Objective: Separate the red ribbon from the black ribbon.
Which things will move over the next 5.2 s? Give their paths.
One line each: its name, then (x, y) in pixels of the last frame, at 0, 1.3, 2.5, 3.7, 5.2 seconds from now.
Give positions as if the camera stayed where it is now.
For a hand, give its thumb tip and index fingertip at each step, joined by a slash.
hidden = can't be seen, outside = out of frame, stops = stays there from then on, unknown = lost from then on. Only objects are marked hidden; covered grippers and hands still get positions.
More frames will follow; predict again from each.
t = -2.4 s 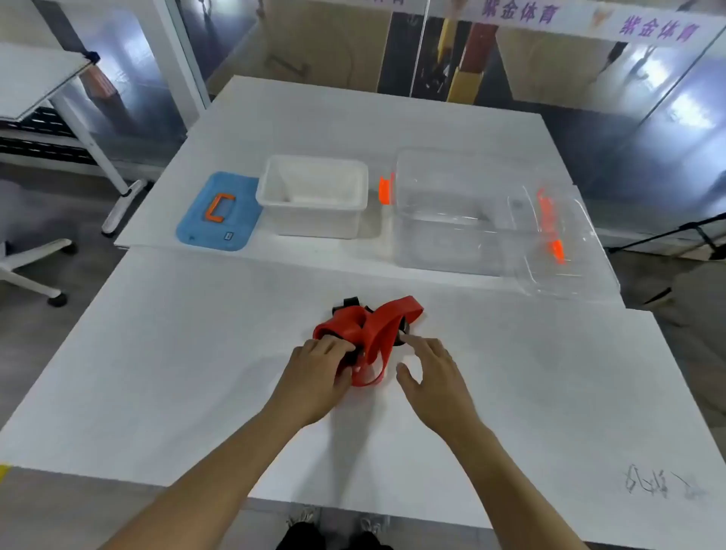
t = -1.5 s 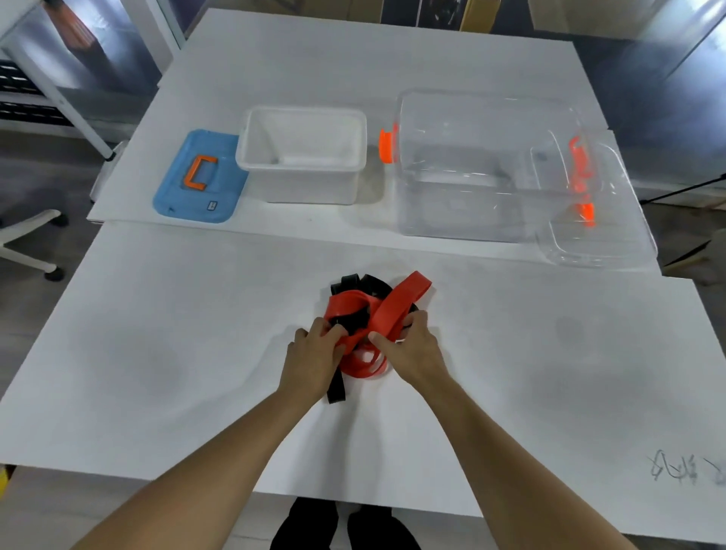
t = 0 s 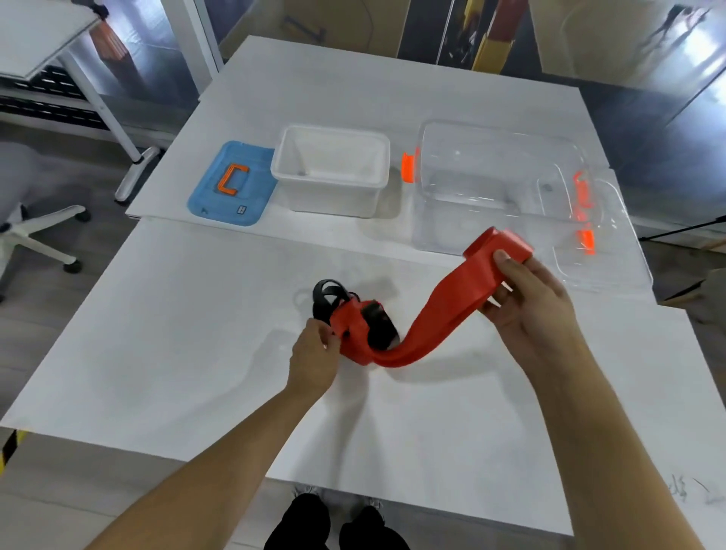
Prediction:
red ribbon: (422, 331) (402, 312) (357, 300) (339, 321) (391, 307)
black ribbon: (357, 315) (355, 355) (385, 371) (427, 352) (431, 347)
left hand: (332, 336)/(333, 334) (364, 381)/(357, 365) (316, 341)/(323, 357) (253, 323)/(275, 334) (393, 421)/(368, 389)
right hand: (493, 258)/(489, 241) (438, 211)/(438, 208) (413, 361)/(401, 368) (453, 380)/(465, 369) (430, 388)/(430, 384)

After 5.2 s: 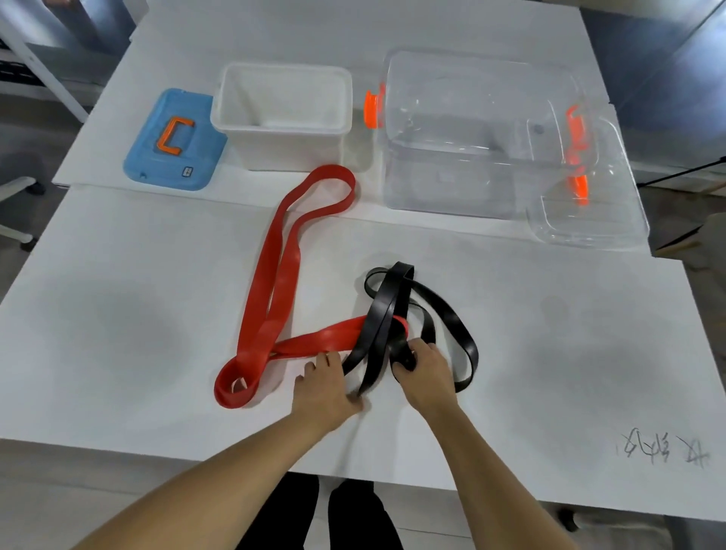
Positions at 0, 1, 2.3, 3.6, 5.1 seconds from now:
red ribbon: (270, 312) (270, 312) (229, 299) (194, 308) (206, 366)
black ribbon: (403, 318) (404, 294) (520, 282) (429, 343) (511, 378)
left hand: (362, 399)/(335, 366) (343, 240)/(354, 248) (327, 302)/(315, 303) (313, 306)/(312, 334) (337, 342)/(331, 361)
right hand: (400, 362)/(401, 358) (397, 388)/(426, 363) (516, 260)/(525, 279) (365, 322)/(372, 281) (540, 306)/(546, 307)

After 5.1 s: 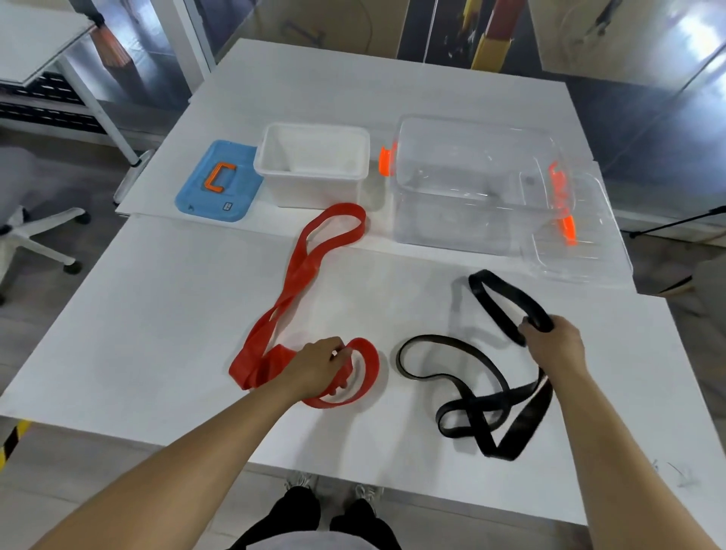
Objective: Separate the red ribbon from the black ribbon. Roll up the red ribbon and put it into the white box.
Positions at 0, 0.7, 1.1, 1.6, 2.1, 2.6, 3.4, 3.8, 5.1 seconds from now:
red ribbon: (284, 308) (289, 297) (295, 289) (291, 304) (277, 299) (284, 248) (263, 141) (341, 323) (273, 247)
black ribbon: (499, 386) (482, 369) stops
left hand: (349, 347)/(344, 364) (343, 323)/(352, 331) (328, 312)/(341, 316) (293, 317)/(296, 321) (269, 311)/(276, 318) (272, 231)/(271, 224) (101, 144)/(105, 90) (175, 186)/(145, 80) (234, 227)/(261, 209)
right hand: (525, 325)/(531, 327) (416, 353)/(416, 350) (377, 322)/(365, 324) (345, 307)/(332, 313) (337, 330)/(332, 327) (269, 262)/(264, 255) outside (285, 230)/(267, 219) (253, 244)/(249, 199)

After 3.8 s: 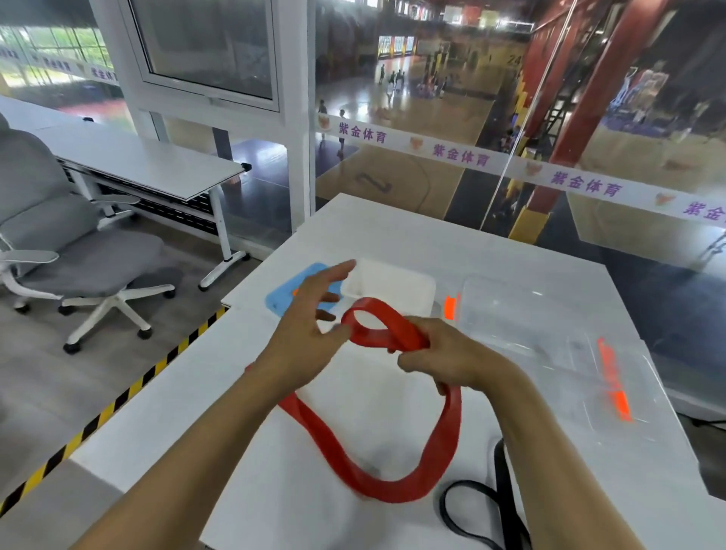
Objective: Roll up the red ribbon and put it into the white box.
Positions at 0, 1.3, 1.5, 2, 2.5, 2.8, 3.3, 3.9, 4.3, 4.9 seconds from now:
red ribbon: (437, 448) (387, 372) (383, 369) (380, 375) (397, 370) (389, 392) (390, 397) (394, 375) (392, 390) (406, 373)
left hand: (346, 321)/(357, 265) (361, 350)/(382, 341) (376, 363)/(391, 365) (388, 370)/(393, 366) (404, 360)/(406, 358) (398, 382)/(402, 381) (394, 389)/(401, 381) (390, 359)/(396, 362) (394, 380)/(398, 372) (414, 366)/(412, 351)
right hand: (403, 363)/(393, 353) (378, 368)/(380, 335) (391, 375)/(384, 347) (393, 374)/(384, 344) (377, 389)/(412, 337) (382, 404)/(384, 354) (378, 413)/(386, 362) (376, 390)/(408, 352) (387, 404)/(393, 352) (399, 392)/(408, 358)

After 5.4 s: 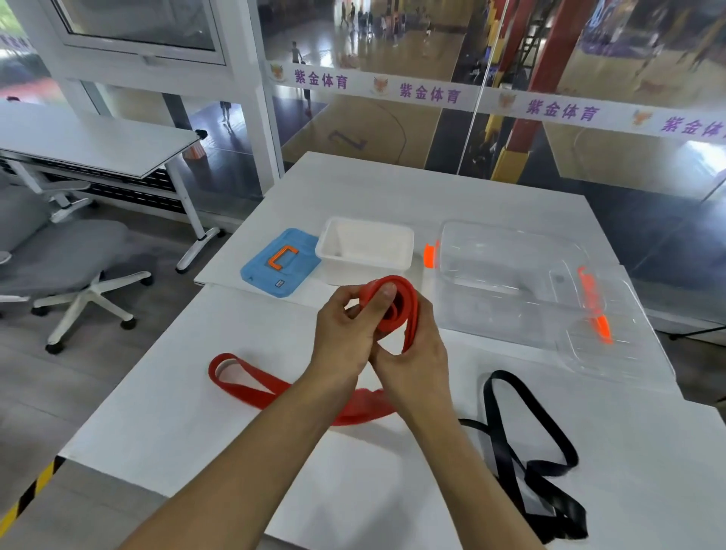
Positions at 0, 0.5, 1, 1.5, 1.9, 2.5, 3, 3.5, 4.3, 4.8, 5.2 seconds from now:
red ribbon: (389, 306) (382, 309) (368, 337) (358, 368) (372, 345) (405, 291) (381, 338) (398, 307) (387, 291) (375, 340) (392, 307)
left hand: (392, 286)/(382, 291) (376, 292)/(373, 301) (375, 315)/(369, 312) (382, 362)/(379, 339) (396, 335)/(388, 313) (391, 260)/(391, 264) (401, 329)/(403, 317) (412, 295)/(406, 273) (377, 270)/(392, 278) (398, 325)/(400, 312) (401, 283)/(395, 265)
right hand: (365, 334)/(393, 291) (366, 329)/(396, 292) (363, 357)/(372, 302) (363, 392)/(358, 325) (373, 373)/(391, 349) (371, 317)/(425, 250) (387, 364)/(374, 278) (393, 344)/(401, 281) (379, 327)/(407, 260) (382, 372)/(380, 286) (378, 359)/(397, 271)

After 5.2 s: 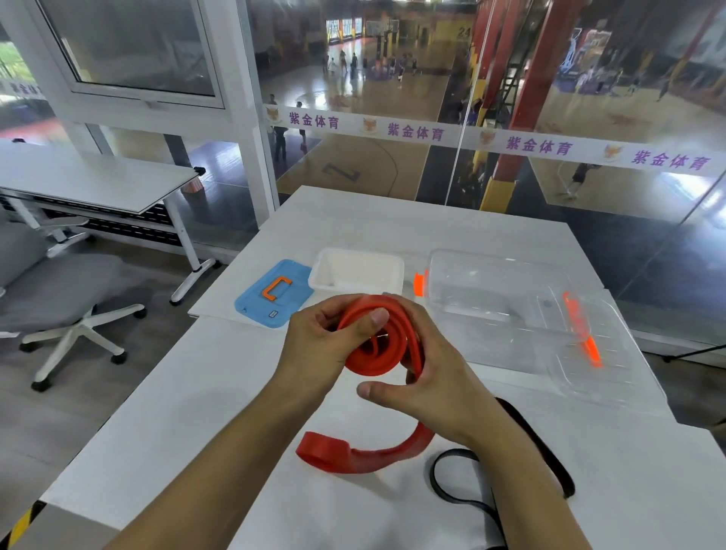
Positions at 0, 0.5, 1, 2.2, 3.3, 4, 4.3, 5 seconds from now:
red ribbon: (375, 337) (376, 333) (370, 374) (380, 332) (381, 357) (386, 332) (376, 368) (374, 315)
left hand: (382, 314)/(378, 298) (362, 304)/(364, 314) (382, 350)/(381, 330) (359, 306)/(371, 315) (388, 341)/(382, 318) (369, 307)/(377, 308) (386, 347)/(386, 326) (363, 282)/(360, 289)
right hand: (364, 388)/(380, 302) (352, 367)/(397, 301) (374, 407)/(371, 318) (357, 362)/(409, 291) (394, 390)/(391, 330) (358, 365)/(408, 299) (385, 397)/(379, 315) (371, 383)/(416, 280)

